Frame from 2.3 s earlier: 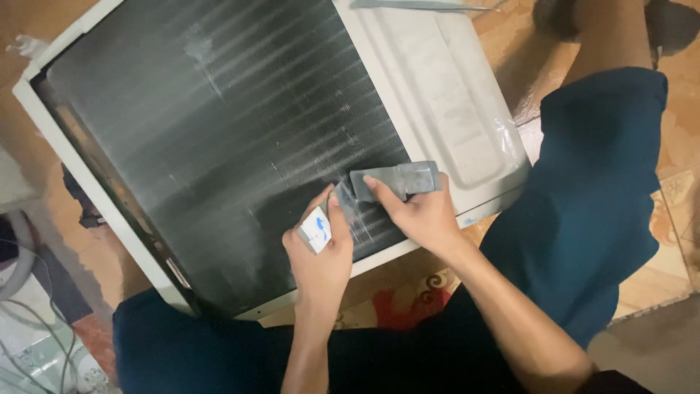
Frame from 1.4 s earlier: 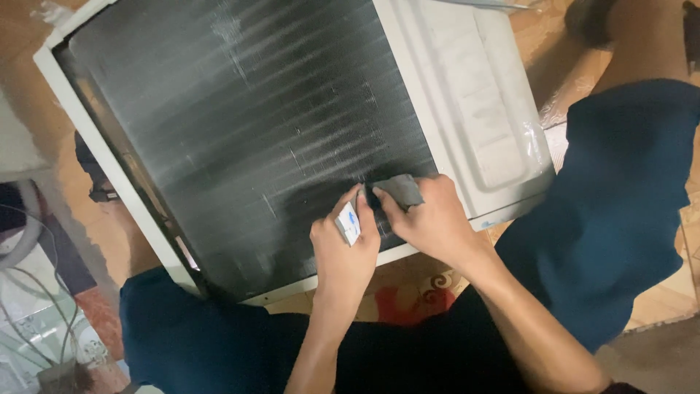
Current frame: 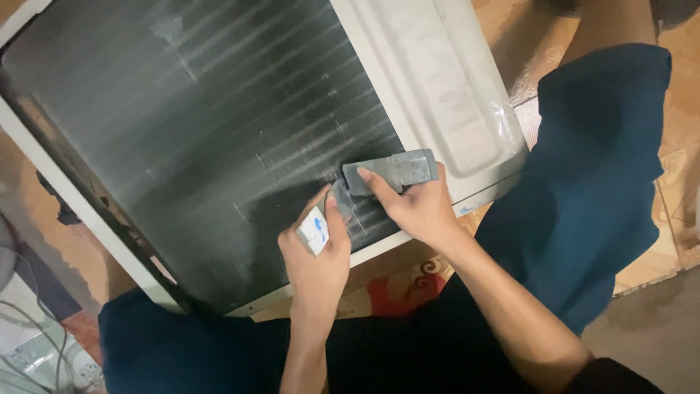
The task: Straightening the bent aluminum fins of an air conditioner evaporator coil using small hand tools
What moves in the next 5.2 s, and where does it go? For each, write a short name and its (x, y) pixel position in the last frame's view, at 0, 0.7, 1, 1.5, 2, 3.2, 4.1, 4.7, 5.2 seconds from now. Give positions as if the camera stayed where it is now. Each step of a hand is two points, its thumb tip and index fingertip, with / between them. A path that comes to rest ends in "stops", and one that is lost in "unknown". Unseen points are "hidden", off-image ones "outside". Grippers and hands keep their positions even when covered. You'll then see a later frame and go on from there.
flat gray metal blade: (390, 172) (375, 181) (373, 179) (374, 186) (388, 180) (378, 175) (375, 187) (381, 183) (387, 170)
right hand: (366, 167)/(383, 205) (355, 177)/(349, 179) (353, 175)/(348, 180) (354, 178)/(367, 207) (370, 186)/(367, 203) (354, 170)/(347, 170) (354, 181)/(377, 212) (363, 189)/(371, 216) (363, 170)/(362, 189)

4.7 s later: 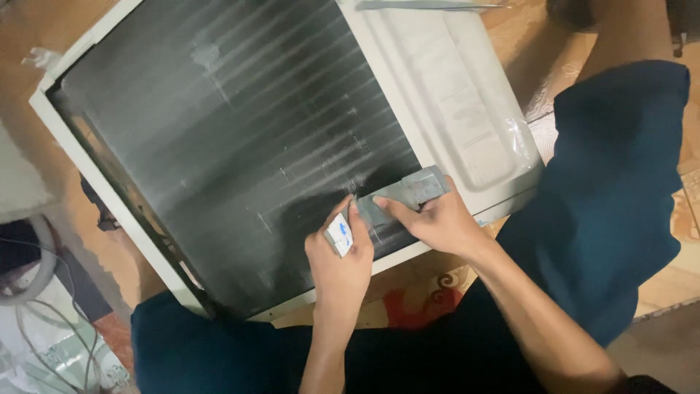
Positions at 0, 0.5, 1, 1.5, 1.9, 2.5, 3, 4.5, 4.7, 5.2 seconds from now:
flat gray metal blade: (402, 194) (409, 181) (397, 184) (396, 183) (395, 183) (377, 196) (397, 196) (402, 184) (401, 183) (387, 195)
right hand: (385, 199)/(392, 224) (385, 181)/(384, 199) (377, 182)/(373, 189) (375, 179)/(372, 186) (370, 174)/(370, 193) (364, 187)/(386, 222) (375, 194)/(396, 224) (377, 176)/(394, 212) (378, 176)/(377, 195) (367, 183)/(369, 203)

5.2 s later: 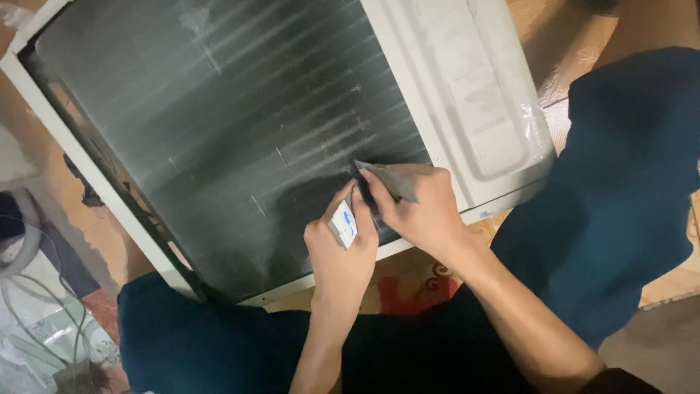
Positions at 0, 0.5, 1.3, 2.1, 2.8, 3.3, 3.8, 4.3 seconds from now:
flat gray metal blade: (389, 181) (401, 176) (405, 178) (438, 154) (402, 168) (402, 167) (377, 185) (399, 189)
right hand: (368, 168)/(370, 189) (383, 177)/(393, 203) (386, 177)/(402, 208) (415, 156)/(415, 178) (376, 162)/(373, 174) (374, 161)/(371, 164) (362, 172)/(375, 202) (377, 183)/(409, 218)

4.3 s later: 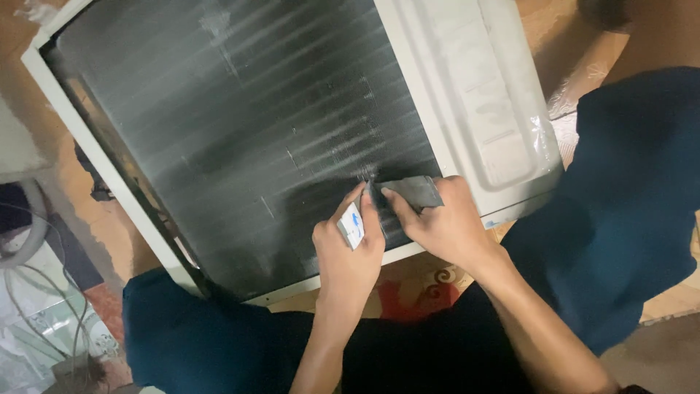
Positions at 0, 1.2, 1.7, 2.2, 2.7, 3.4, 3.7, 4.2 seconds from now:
flat gray metal blade: (410, 192) (426, 174) (415, 170) (399, 180) (384, 187) (408, 179) (414, 175) (421, 178)
right hand: (389, 184)/(419, 221) (404, 170)/(401, 186) (390, 166)/(386, 168) (376, 169)/(375, 175) (370, 174)/(386, 210) (389, 174)/(398, 198) (394, 171)/(393, 192) (402, 174)/(393, 180)

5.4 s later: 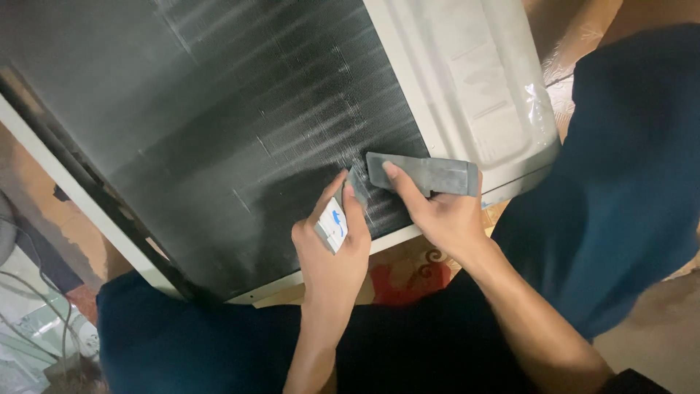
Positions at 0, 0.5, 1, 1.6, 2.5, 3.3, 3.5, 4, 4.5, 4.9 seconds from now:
flat gray metal blade: (422, 174) (413, 179) (413, 181) (398, 190) (402, 177) (398, 172) (396, 174) (383, 175) (397, 162) (422, 160)
right hand: (389, 165)/(390, 194) (383, 169)/(376, 172) (386, 171)/(377, 173) (370, 172)/(369, 188) (380, 169)/(385, 197) (376, 162)/(370, 180) (373, 166)/(369, 179) (362, 165)/(391, 202) (374, 166)/(387, 192) (398, 162)/(411, 192)

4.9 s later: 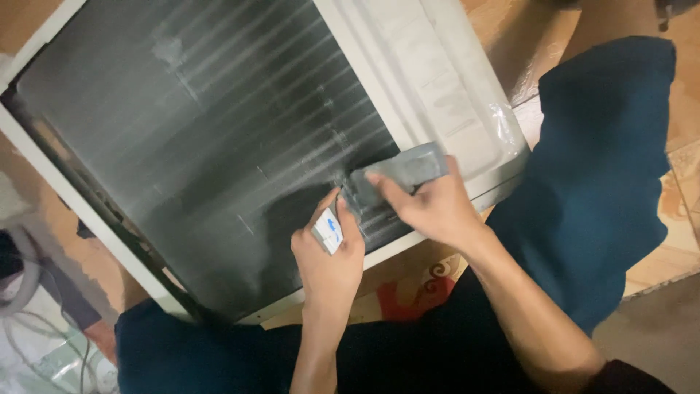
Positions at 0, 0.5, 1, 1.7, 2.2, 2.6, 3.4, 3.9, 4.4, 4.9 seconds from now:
flat gray metal blade: (400, 172) (396, 174) (387, 175) (377, 177) (375, 172) (377, 171) (346, 188) (371, 204) (381, 213) (380, 210)
gray blade with white and blue label: (331, 224) (320, 225) (320, 228) (323, 219) (307, 213) (312, 213) (320, 221) (321, 216) (326, 218) (330, 217)
left hand: (341, 205)/(343, 193) (328, 209)/(330, 193) (328, 206)/(328, 187) (335, 200)/(336, 187) (319, 195)/(321, 183) (324, 194)/(324, 179) (336, 199)/(337, 185) (330, 196)/(333, 183) (336, 198)/(337, 185) (343, 201)/(342, 191)
right hand: (379, 175)/(393, 203) (373, 169)/(391, 208) (357, 165)/(357, 193) (351, 171)/(347, 174) (352, 167)/(349, 173) (352, 169)/(348, 173) (341, 184)/(340, 185) (366, 212)/(357, 207) (365, 209)/(387, 237) (368, 216)/(387, 240)

